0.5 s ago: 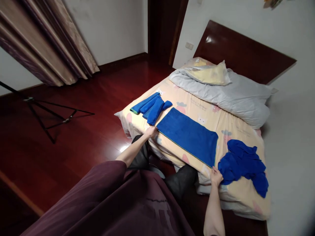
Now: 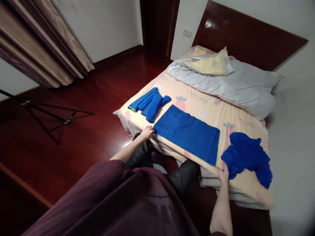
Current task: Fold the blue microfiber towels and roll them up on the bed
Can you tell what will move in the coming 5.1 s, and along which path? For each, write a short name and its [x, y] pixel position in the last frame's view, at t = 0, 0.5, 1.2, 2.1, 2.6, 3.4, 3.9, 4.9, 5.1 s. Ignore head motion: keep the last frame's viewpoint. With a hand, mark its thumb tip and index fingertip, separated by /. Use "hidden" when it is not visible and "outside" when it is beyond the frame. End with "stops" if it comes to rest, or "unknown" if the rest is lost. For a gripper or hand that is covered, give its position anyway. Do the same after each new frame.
left hand: [154, 133]/[154, 134] [169, 131]/[171, 129] [170, 130]/[171, 125] [170, 130]/[171, 125] [172, 129]/[173, 124] [173, 127]/[173, 121] [186, 133]/[187, 128] [176, 110]/[176, 106] [171, 105]/[171, 104]
right hand: [221, 166]/[221, 162] [203, 148]/[207, 145] [179, 134]/[182, 130] [208, 150]/[212, 146] stops

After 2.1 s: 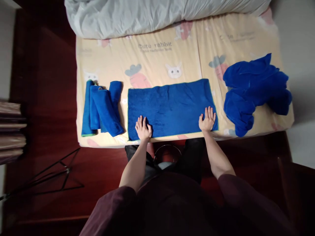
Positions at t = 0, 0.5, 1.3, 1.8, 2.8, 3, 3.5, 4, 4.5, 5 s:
left hand: [148, 125]/[146, 117] [150, 123]/[146, 116] [149, 118]/[144, 111] [167, 117]/[165, 108] [138, 93]/[134, 87] [126, 92]/[126, 89] [126, 89]/[126, 87] [153, 108]/[150, 100] [158, 118]/[158, 109] [159, 119]/[159, 109]
right hand: [203, 116]/[206, 108] [203, 117]/[206, 108] [202, 117]/[206, 108] [202, 118]/[206, 108] [201, 118]/[205, 108] [201, 118]/[205, 108] [201, 118]/[205, 108] [202, 117]/[205, 108] [204, 116]/[206, 107] [158, 105]/[156, 97]

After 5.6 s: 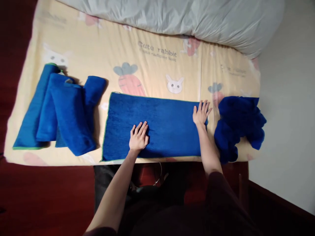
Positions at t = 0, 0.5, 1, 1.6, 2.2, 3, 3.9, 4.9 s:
blue microfiber towel with green trim: [159, 127] [159, 127] [159, 127] [159, 127] [163, 127] [162, 133] [162, 137] [162, 137]
left hand: [147, 135]/[149, 125] [147, 135]/[149, 125] [147, 135]/[148, 125] [119, 164]/[119, 153] [104, 164]/[110, 160] [105, 172]/[111, 162] [130, 190]/[132, 183] [160, 136]/[164, 132]
right hand: [194, 109]/[200, 102] [197, 127]/[201, 119] [202, 143]/[207, 135] [207, 156]/[206, 153] unknown

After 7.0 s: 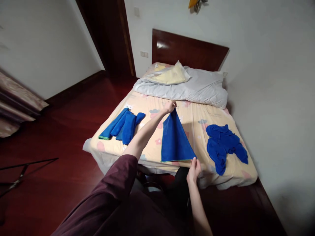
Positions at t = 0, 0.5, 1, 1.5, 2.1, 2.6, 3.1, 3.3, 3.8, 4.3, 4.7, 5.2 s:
blue microfiber towel with green trim: [175, 139] [191, 124] [189, 128] [181, 142] [177, 126] [167, 139] [167, 139] [167, 139] [166, 143] stops
left hand: [175, 106]/[176, 106] [172, 86]/[173, 87] [159, 97]/[158, 95] [146, 123]/[145, 119] [154, 109]/[152, 108] [149, 144]/[148, 142] [147, 146]/[146, 144] [147, 147]/[146, 145] [142, 153]/[142, 151] [144, 154]/[142, 153] [142, 154]/[143, 151] [175, 188]/[178, 186]
right hand: [195, 158]/[192, 161] [234, 134]/[234, 135] [238, 131]/[241, 129] [225, 147]/[227, 143] [205, 122]/[208, 123] [184, 156]/[187, 156] [185, 156]/[187, 156] [184, 156]/[186, 155] [185, 162]/[187, 161] [184, 161]/[186, 159] [183, 160]/[187, 158] [182, 140]/[185, 140]

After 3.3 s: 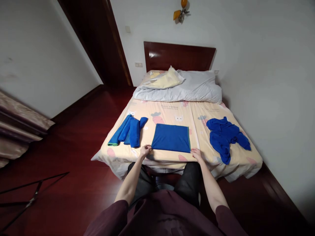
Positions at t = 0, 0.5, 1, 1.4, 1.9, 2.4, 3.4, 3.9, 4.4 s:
blue microfiber towel with green trim: [171, 138] [171, 142] stops
left hand: [154, 147]/[152, 146] [150, 153]/[149, 152] [151, 154]/[150, 154] [150, 154]/[150, 152] [185, 181]/[188, 179] [192, 157]/[194, 154] [188, 160]/[191, 159] [150, 169]/[151, 161] [158, 175]/[161, 171]
right hand: [189, 151]/[191, 150] [191, 157]/[193, 155] [190, 155]/[192, 154] [189, 155]/[192, 153] [185, 136]/[188, 136] [186, 130]/[186, 132] [180, 142]/[179, 138] [188, 150]/[188, 145] [182, 146]/[183, 140]

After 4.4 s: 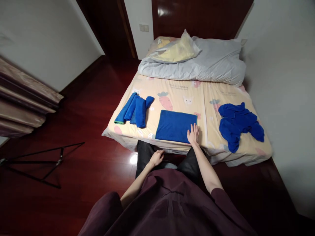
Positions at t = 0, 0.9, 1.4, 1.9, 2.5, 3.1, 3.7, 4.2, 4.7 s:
left hand: [163, 155]/[165, 152] [171, 119]/[169, 114] [168, 128]/[168, 122] [167, 128]/[168, 122] [168, 128]/[168, 122] [167, 129]/[168, 122] [167, 129]/[168, 122] [162, 135]/[162, 129] [156, 148]/[156, 143]
right hand: [189, 131]/[191, 124] [186, 130]/[188, 125] [186, 130]/[188, 125] [186, 130]/[188, 125] [170, 123]/[172, 116] [192, 115]/[194, 113] [187, 135]/[190, 129] [192, 137]/[193, 133] [202, 159]/[200, 157]

